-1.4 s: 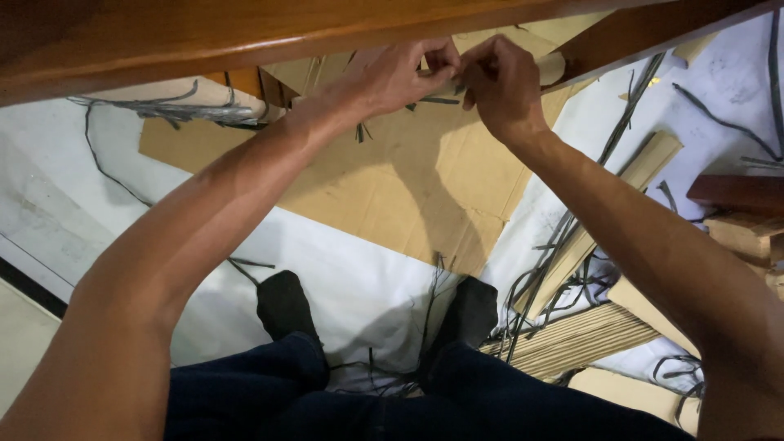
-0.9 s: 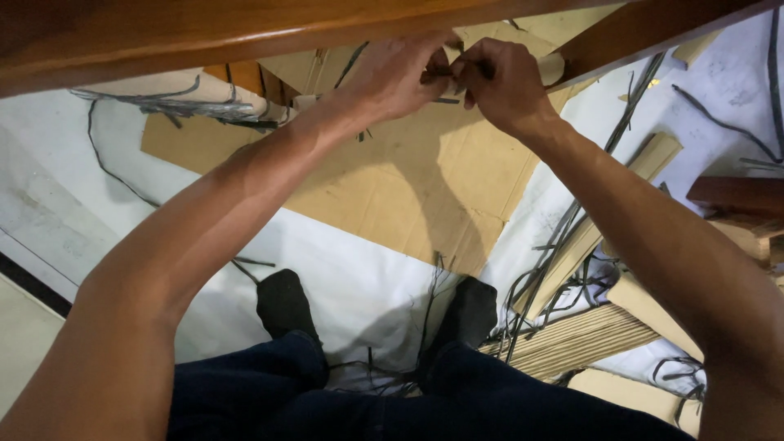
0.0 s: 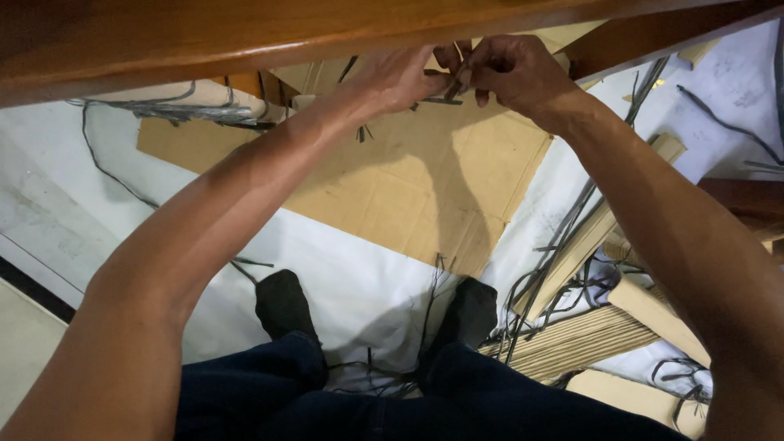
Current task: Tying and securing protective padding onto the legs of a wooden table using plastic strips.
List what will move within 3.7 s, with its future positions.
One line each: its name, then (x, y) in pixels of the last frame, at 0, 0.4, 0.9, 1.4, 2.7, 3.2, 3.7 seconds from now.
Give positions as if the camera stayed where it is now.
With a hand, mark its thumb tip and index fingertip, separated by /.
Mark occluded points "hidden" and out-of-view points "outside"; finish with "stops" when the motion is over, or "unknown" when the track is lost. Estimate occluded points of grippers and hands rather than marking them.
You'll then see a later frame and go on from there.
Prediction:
dark plastic tying strip: (458, 80) (464, 81) (466, 77) (468, 81) (465, 81) (471, 81) (472, 88)
left hand: (447, 81)/(455, 55) (463, 83)/(464, 53) (467, 87)/(464, 50) (466, 69)/(462, 63) (469, 47)/(449, 37) (472, 55)/(459, 49) (468, 68)/(475, 50)
right hand: (468, 79)/(469, 82) (470, 83)/(479, 75) (472, 84)/(482, 72) (479, 83)/(485, 71) (475, 77)/(485, 74) (480, 91)/(489, 87) (490, 122)/(508, 84)

